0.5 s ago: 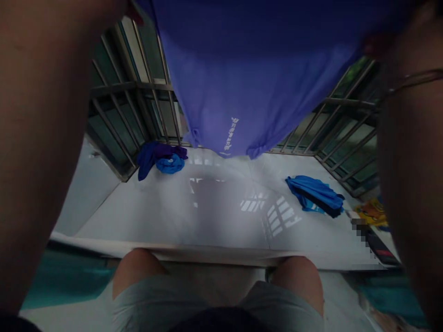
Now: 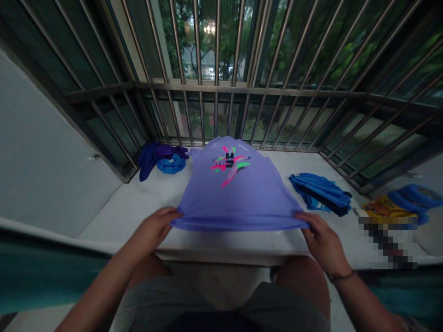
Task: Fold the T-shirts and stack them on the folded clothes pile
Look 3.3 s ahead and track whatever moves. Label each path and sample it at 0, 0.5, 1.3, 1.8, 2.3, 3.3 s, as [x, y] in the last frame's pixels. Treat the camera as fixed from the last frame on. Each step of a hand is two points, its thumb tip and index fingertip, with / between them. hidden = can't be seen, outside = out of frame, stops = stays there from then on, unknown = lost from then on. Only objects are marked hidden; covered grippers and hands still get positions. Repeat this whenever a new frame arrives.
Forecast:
lavender printed T-shirt: [234, 183] [220, 232] [224, 228] [232, 227] [231, 226] [221, 225]
left hand: [169, 223]/[183, 216] [173, 260]/[183, 244] [186, 217]/[186, 209] [180, 229]/[178, 218] [177, 217]/[178, 216] [193, 209]/[189, 197]
right hand: [302, 224]/[294, 217] [279, 297]/[260, 282] [249, 224]/[247, 210] [257, 224]/[255, 210] [256, 223]/[255, 209] [246, 221]/[245, 207]

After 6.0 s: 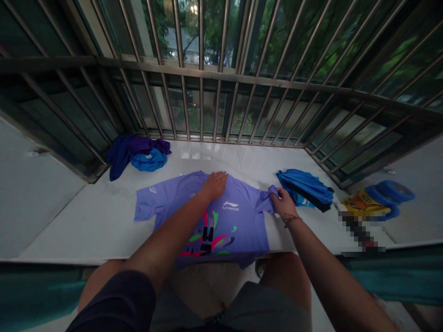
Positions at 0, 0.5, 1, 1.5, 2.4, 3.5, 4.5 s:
right hand: [269, 191]/[271, 192] [268, 199]/[273, 202] [249, 202]/[246, 199] [254, 230]/[246, 220] [261, 221]/[255, 217] [252, 212]/[247, 213] [228, 225]/[228, 228]

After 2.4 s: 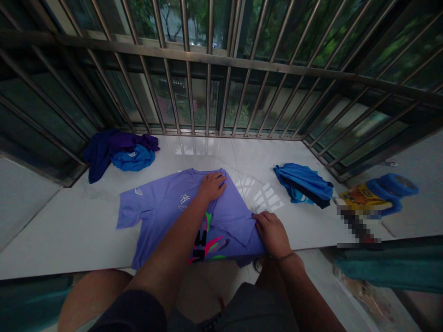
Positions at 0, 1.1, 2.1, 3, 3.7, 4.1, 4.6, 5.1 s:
right hand: [257, 222]/[252, 217] [248, 213]/[243, 214] [222, 228]/[223, 231] [220, 233]/[220, 233] [262, 213]/[259, 213] [249, 233]/[248, 226] [256, 240]/[252, 240] [229, 237]/[229, 235]

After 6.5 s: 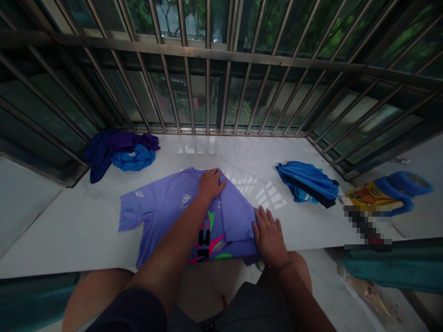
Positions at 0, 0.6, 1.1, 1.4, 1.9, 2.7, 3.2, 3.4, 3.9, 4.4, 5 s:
lavender printed T-shirt: [201, 218] [200, 217] [200, 222] [199, 222] [202, 231] [200, 225] stops
left hand: [224, 180]/[221, 172] [224, 180]/[221, 173] [191, 182]/[198, 172] [134, 195]/[124, 197] [176, 235]/[182, 213] [158, 223]/[162, 220] [140, 230]/[146, 227] [140, 233]/[153, 219] [143, 232]/[152, 226] [141, 234]/[148, 230] [141, 233]/[147, 229]
right hand: [256, 222]/[255, 209] [239, 223]/[242, 208] [241, 222]/[242, 207] [241, 221]/[242, 207] [242, 220]/[243, 207] [207, 222]/[209, 214] [198, 218]/[201, 222] [195, 206]/[197, 208] [179, 178]/[184, 182] [188, 179]/[186, 178] [189, 179]/[186, 174]

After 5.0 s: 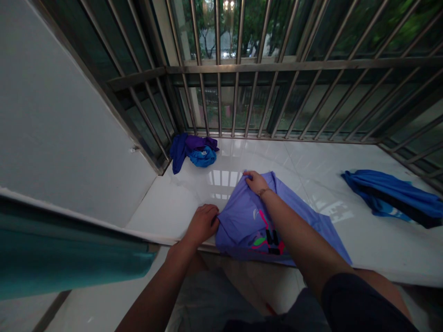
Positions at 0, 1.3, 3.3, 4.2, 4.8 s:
lavender printed T-shirt: [267, 222] [266, 224] [271, 229] [272, 234] [271, 233]
left hand: [215, 219]/[219, 216] [218, 213]/[218, 217] [245, 232]/[246, 235] [240, 235]/[243, 232] [238, 205]/[239, 199]
right hand: [247, 179]/[243, 174] [247, 178]/[241, 174] [305, 233]/[296, 232] [303, 240]/[299, 241] [312, 220]/[311, 214]

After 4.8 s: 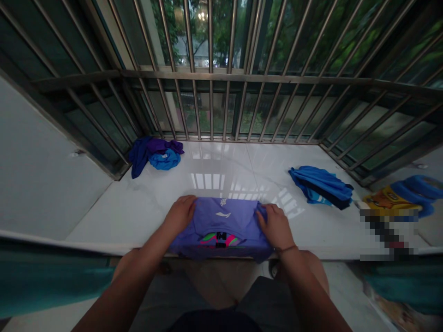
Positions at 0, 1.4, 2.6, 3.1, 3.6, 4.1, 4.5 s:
left hand: [194, 204]/[198, 199] [158, 247]/[158, 248] [165, 231]/[158, 245] unknown
right hand: [259, 211]/[260, 206] [277, 250]/[274, 253] [273, 250]/[276, 257] [277, 257]/[279, 267] [292, 232]/[284, 235] [269, 225]/[273, 226] [271, 224]/[283, 226]

